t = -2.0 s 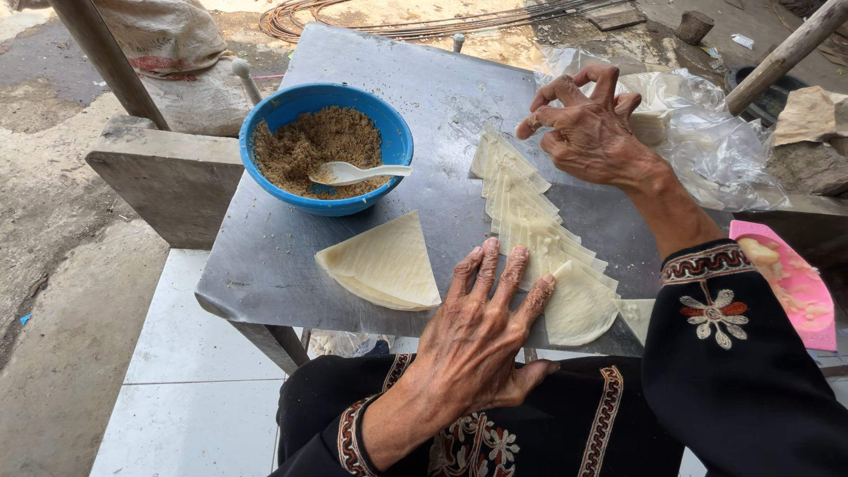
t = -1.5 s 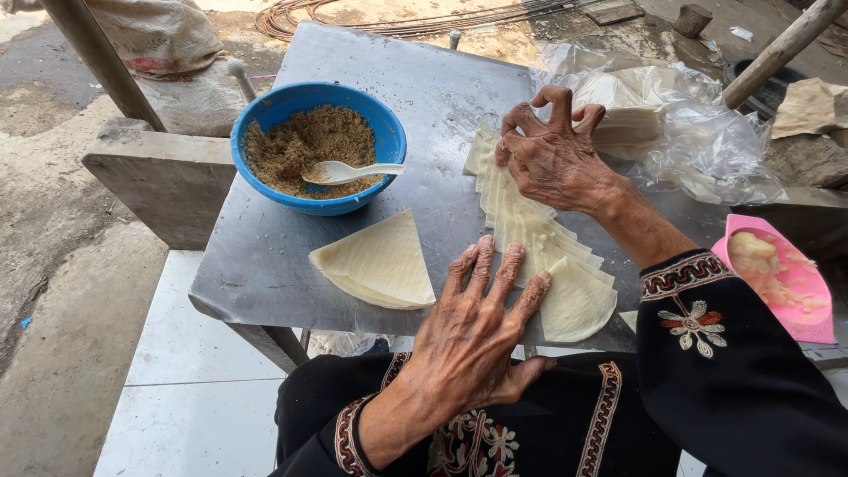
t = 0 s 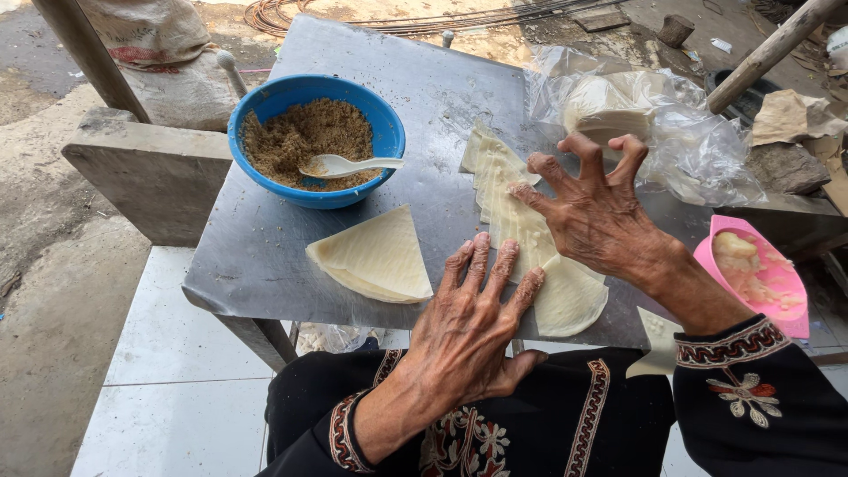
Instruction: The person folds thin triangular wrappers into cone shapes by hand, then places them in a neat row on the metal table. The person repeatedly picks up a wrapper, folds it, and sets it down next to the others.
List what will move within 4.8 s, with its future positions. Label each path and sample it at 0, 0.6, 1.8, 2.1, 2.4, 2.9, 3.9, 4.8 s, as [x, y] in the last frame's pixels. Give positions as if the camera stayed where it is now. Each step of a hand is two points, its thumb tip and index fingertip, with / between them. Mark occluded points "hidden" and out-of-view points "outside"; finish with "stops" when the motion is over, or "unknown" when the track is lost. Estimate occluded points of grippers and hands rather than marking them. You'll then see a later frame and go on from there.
right hand: [556, 206]/[521, 189] [560, 210]/[526, 186] [609, 238]/[572, 223] [574, 279]/[563, 261] [563, 287]/[566, 268] [584, 304]/[595, 271] [610, 294]/[628, 264] [554, 242]/[554, 208]

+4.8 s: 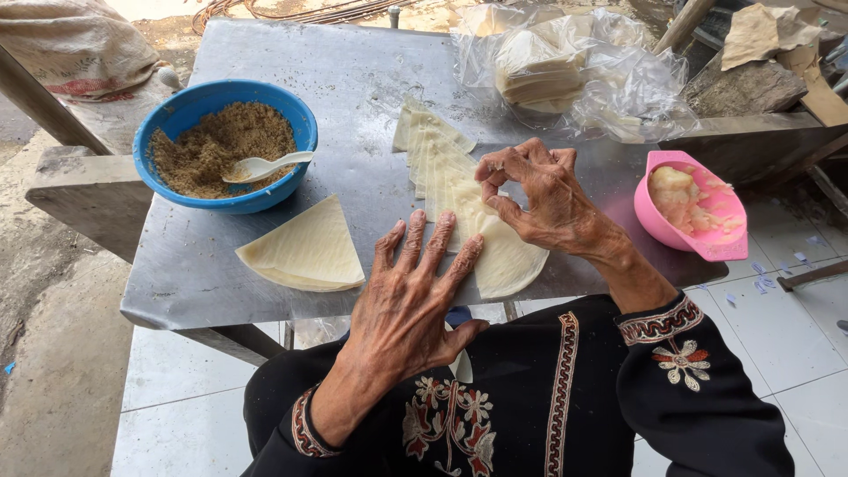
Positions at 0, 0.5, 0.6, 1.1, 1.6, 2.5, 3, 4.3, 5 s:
single thin triangular wrapper: [461, 364] [461, 364] [461, 364] [461, 364] [461, 364] [461, 364] [461, 364] [461, 364] [443, 343]
stack of triangular wrappers: [306, 249] [306, 249] [306, 249] [306, 249] [306, 249] [306, 249] [306, 249] [263, 243] [236, 258]
left hand: [480, 333]/[475, 239] [481, 332]/[474, 237] [481, 332]/[474, 238] [481, 335]/[477, 234] [482, 342]/[482, 257] [473, 337]/[479, 259] [466, 349]/[478, 250] [221, 244]/[203, 229] [391, 340]/[367, 318]
right hand: [486, 205]/[477, 171] [529, 279]/[530, 252] [530, 281]/[532, 256] [552, 307]/[552, 273] [527, 252]/[479, 217] [550, 229]/[521, 220] [527, 403]/[514, 372] [482, 375]/[478, 358] [450, 342]/[449, 307]

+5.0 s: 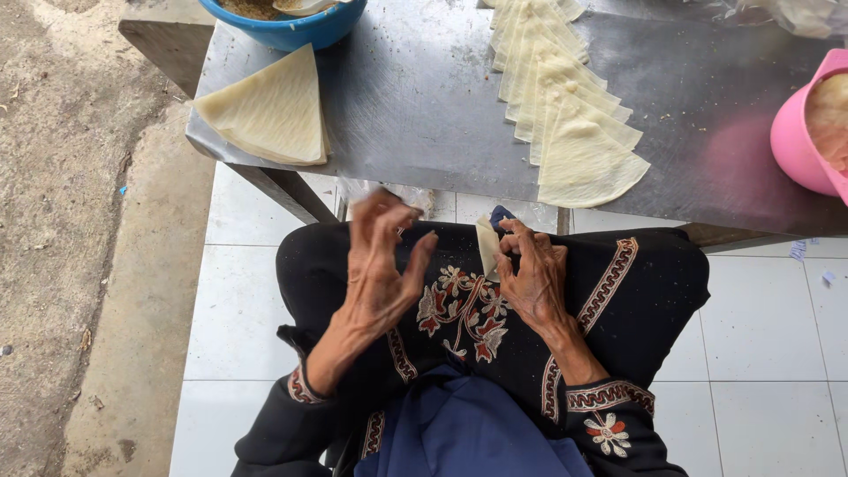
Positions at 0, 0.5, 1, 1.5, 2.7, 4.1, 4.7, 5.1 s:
single thin triangular wrapper: [488, 249] [464, 282] [453, 299] [472, 320] [406, 300] [425, 133] [425, 137] [430, 139]
left hand: [433, 236]/[411, 207] [458, 267]/[456, 247] [460, 285]/[449, 263] [461, 332]/[457, 267] [435, 284]/[375, 198] [410, 183]/[414, 162] [416, 186]/[414, 163] [415, 189]/[416, 165]
right hand: [495, 258]/[503, 221] [489, 295]/[509, 255] [490, 310]/[511, 259] [505, 291]/[507, 257] [467, 235]/[477, 190] [442, 77]/[407, 36] [463, 105]/[445, 87] [470, 111]/[437, 93]

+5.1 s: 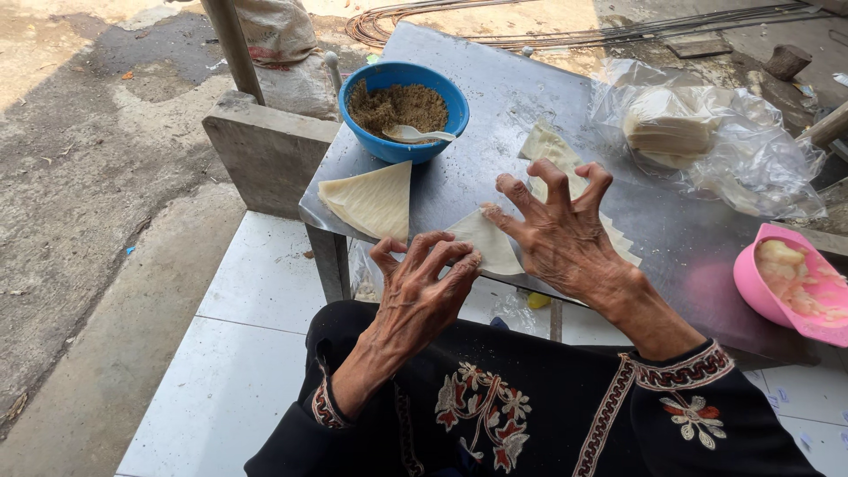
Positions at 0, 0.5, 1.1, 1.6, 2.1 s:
right hand: [518, 227]/[495, 212] [535, 217]/[523, 210] [763, 314]/[790, 292] [780, 310]/[804, 309] [626, 230]/[628, 195]

